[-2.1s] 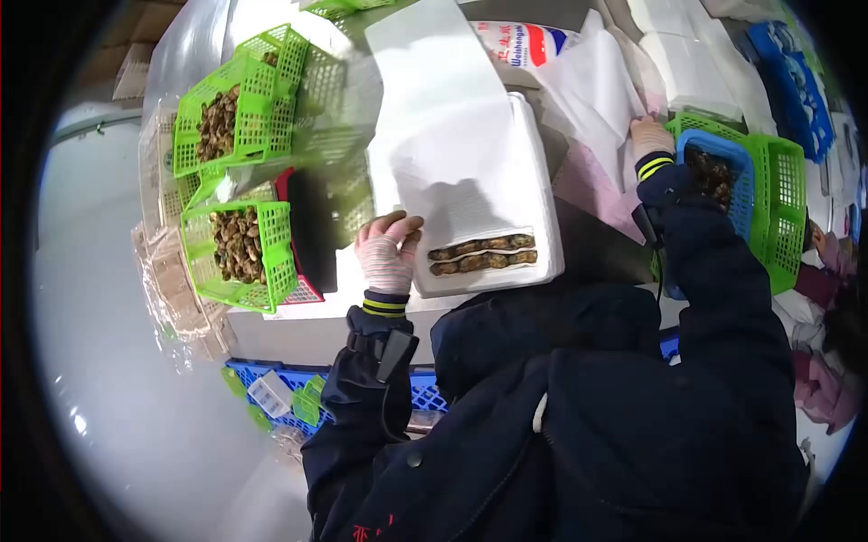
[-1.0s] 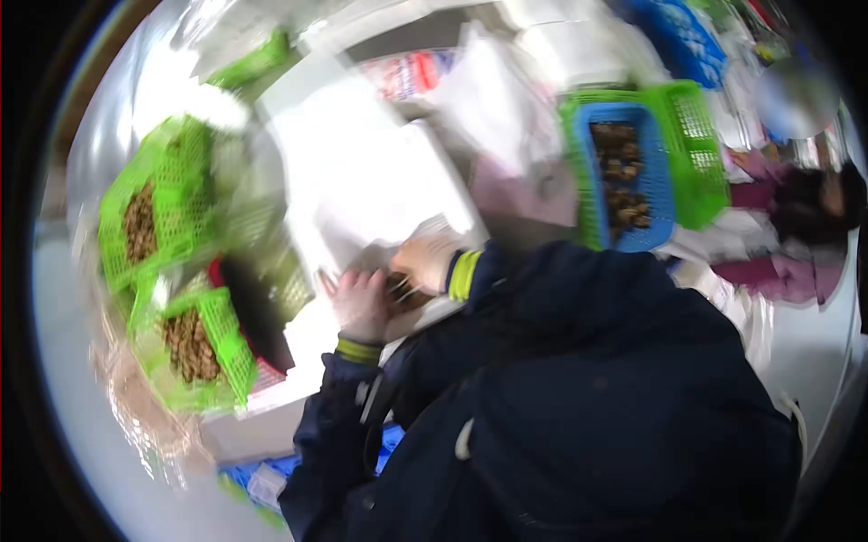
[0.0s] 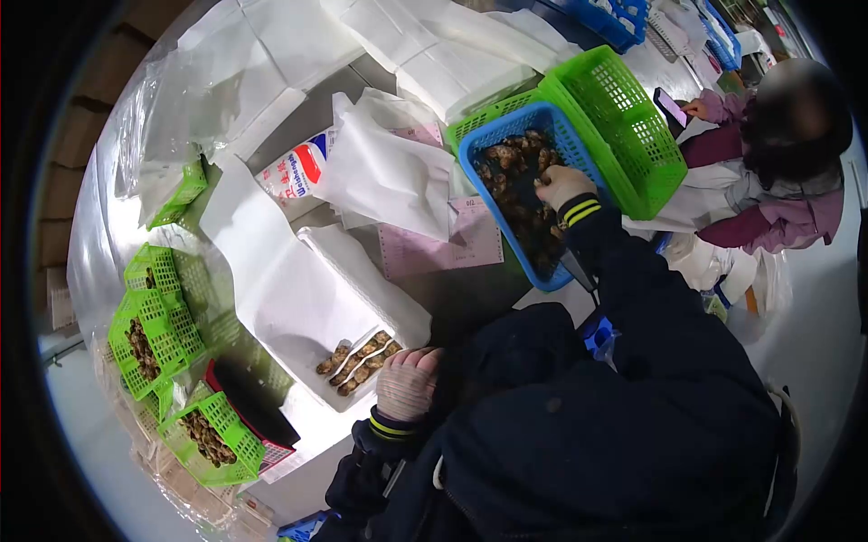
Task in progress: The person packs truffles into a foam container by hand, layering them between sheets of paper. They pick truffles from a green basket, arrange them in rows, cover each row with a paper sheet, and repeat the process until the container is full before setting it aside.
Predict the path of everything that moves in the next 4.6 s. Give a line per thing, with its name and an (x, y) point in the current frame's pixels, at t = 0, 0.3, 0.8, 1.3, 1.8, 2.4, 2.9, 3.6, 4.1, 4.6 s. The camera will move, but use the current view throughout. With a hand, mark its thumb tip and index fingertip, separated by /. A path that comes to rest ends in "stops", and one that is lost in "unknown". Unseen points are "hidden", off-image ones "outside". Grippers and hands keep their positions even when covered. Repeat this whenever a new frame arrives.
brown truffle: hidden hidden (526, 177) (349, 314) (359, 336) (356, 336) hidden hidden (353, 342) (353, 342)
brown truffle: hidden hidden hidden hidden hidden (543, 166) (471, 227) (363, 323) (368, 328) hidden
left hand: (436, 370)/(441, 349) (448, 371)/(456, 351) (457, 359)/(464, 337) (357, 321)/(349, 308) (344, 373)/(330, 360) (354, 345)/(349, 332) (353, 345)/(347, 335) (354, 347)/(348, 337) (300, 362)/(297, 357) (318, 349)/(318, 349)
right hand: (537, 188)/(548, 179) (522, 185)/(513, 167) (531, 189)/(532, 172) (527, 169)/(521, 156) (528, 159)/(535, 147) (539, 170)/(544, 162) (515, 160)/(529, 147) (366, 326)/(372, 319) (360, 308)/(365, 305) (358, 309)/(364, 302)

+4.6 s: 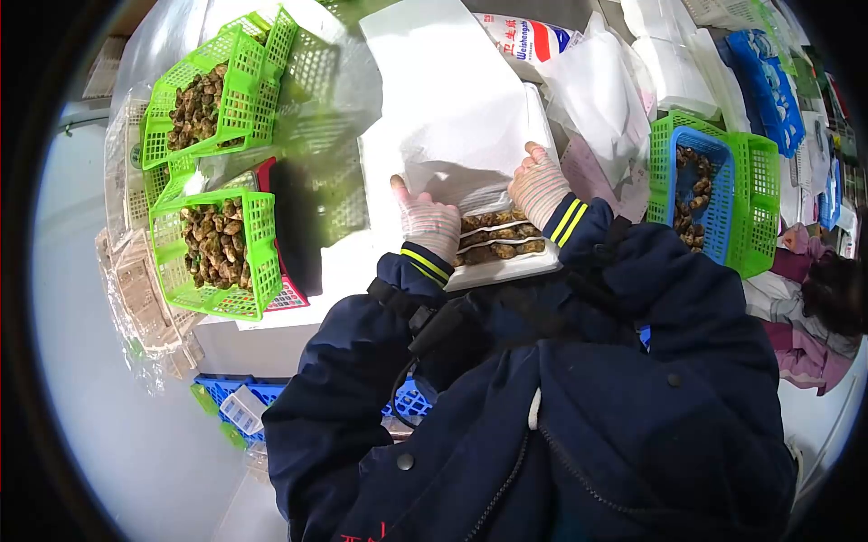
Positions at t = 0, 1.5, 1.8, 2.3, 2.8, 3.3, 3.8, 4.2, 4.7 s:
brown truffle: hidden hidden hidden hidden hidden hidden (706, 200) (705, 183) (664, 196)
left hand: (432, 206)/(428, 207) (440, 230)/(445, 226) (434, 239)/(445, 221) (437, 232)/(445, 224) (526, 221)/(517, 198) (524, 215)/(525, 203) (542, 226)/(550, 202) (637, 255)/(643, 240) (605, 198)/(597, 177)
right hand: (525, 190)/(529, 188) (510, 210)/(511, 202) (500, 193)/(515, 194) (705, 190)/(703, 185) (697, 212)/(703, 207) (696, 215)/(696, 213) (697, 199)/(702, 202) (703, 188)/(710, 189) (719, 173)/(717, 165)

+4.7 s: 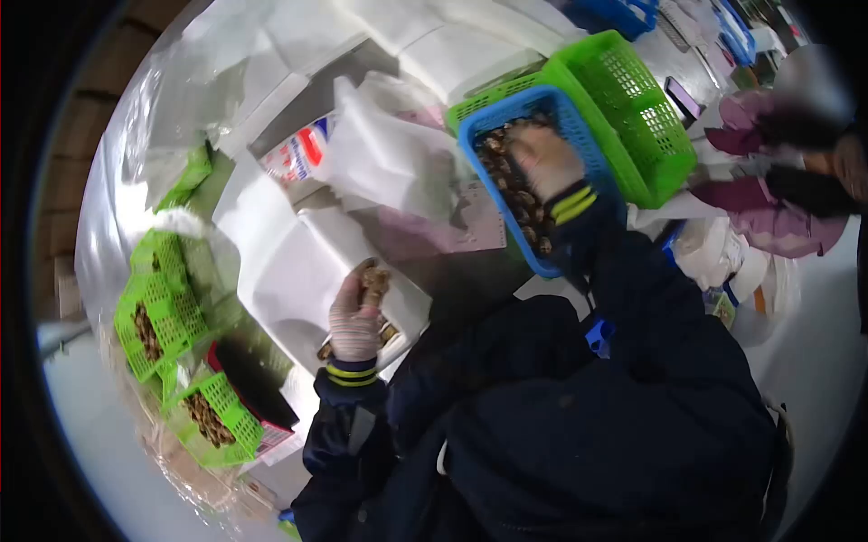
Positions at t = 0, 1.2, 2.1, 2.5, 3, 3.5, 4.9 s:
brown truffle: (373, 280) hidden (309, 339) (309, 339) hidden hidden hidden
brown truffle: hidden hidden (543, 123) (392, 273) (343, 311) stops
brown truffle: hidden hidden hidden hidden (413, 213) (356, 292) (360, 299)
left hand: (382, 281)/(375, 261) (311, 346)/(310, 338) (440, 309)/(441, 282) (402, 279)/(397, 263) (339, 321)/(334, 312) (339, 317)/(339, 307) (337, 330)/(330, 316)
right hand: (516, 143)/(514, 133) (332, 325)/(328, 318) (538, 130)/(551, 127) (485, 165)/(484, 157) (409, 229)/(396, 212) (355, 295)/(341, 288) (361, 295)/(368, 288)

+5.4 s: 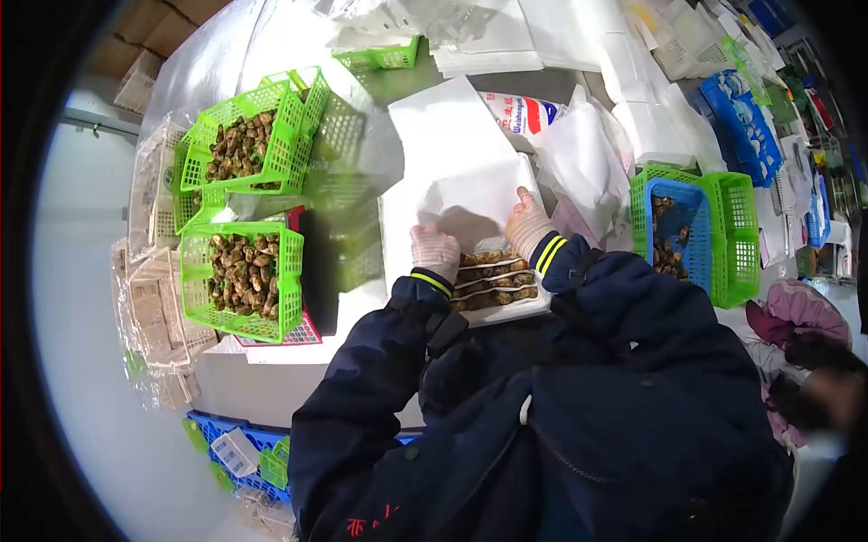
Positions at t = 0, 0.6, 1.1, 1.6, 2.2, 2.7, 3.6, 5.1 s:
left hand: (444, 246)/(444, 250) (447, 245)/(445, 243) (445, 244)/(446, 242) (456, 271)/(454, 258) (451, 273)/(443, 257) (447, 274)/(448, 259) (451, 284)/(449, 265) (520, 288)/(528, 268)
right hand: (517, 231)/(521, 232) (516, 240)/(517, 230) (518, 235)/(519, 232) (515, 260)/(520, 248) (502, 242)/(520, 245) (490, 236)/(507, 235) (530, 220)/(516, 212) (655, 230)/(657, 219)

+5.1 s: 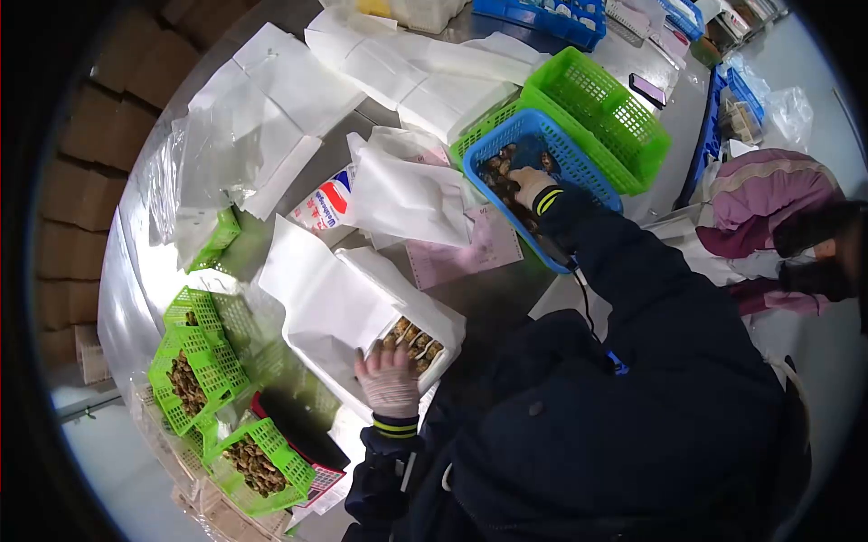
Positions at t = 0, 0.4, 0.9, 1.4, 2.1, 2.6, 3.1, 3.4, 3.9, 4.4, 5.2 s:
brown truffle: (507, 184) (490, 256) (401, 324) (342, 368) hidden hidden (359, 353) (359, 353) hidden hidden hidden
brown truffle: hidden hidden hidden (409, 254) (362, 345) (366, 341) (366, 341) (366, 341) hidden hidden hidden
brown truffle: hidden hidden hidden hidden hidden hidden (486, 262) (422, 313) (371, 331) stops
left hand: (411, 361)/(402, 344) (472, 305)/(471, 267) (356, 366)/(344, 358) (347, 370)/(346, 358) (354, 367)/(353, 353) (374, 375)/(364, 357) (468, 309)/(462, 293) (426, 314)/(422, 301) (375, 337)/(364, 331) stops
right hand: (515, 187)/(510, 174) (502, 271)/(484, 255) (504, 196)/(507, 183) (403, 262)/(394, 248) (360, 344)/(374, 335) (510, 183)/(508, 173) (480, 269)/(474, 261) (501, 238)/(489, 227) (539, 185)/(539, 170) (577, 180)/(572, 174) (565, 164)/(562, 158)

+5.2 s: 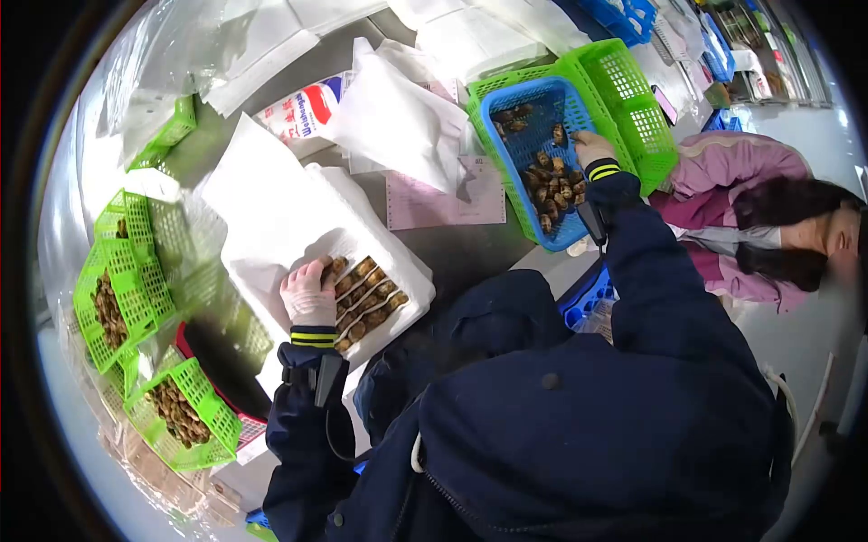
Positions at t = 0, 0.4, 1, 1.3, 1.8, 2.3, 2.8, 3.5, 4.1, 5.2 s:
brown truffle: hidden hidden hidden hidden (573, 181) (331, 250) (345, 255) (335, 264) (335, 264) hidden
left hand: (328, 275)/(324, 263) (330, 279)/(325, 266) (328, 281)/(326, 269) (331, 282)/(328, 267) (330, 283)/(326, 269) (332, 281)/(326, 270) (324, 286)/(318, 270) (294, 269)/(298, 267) (293, 287)/(290, 282) (294, 313)/(296, 297)
right hand: (575, 143)/(571, 136) (553, 135)/(559, 122) (569, 131)/(568, 116) (596, 182)/(594, 181) (573, 178)/(582, 175) (339, 251)/(318, 238) (340, 248)/(336, 242) (338, 228)/(343, 226) (350, 254)/(340, 242) (351, 251)/(349, 245)

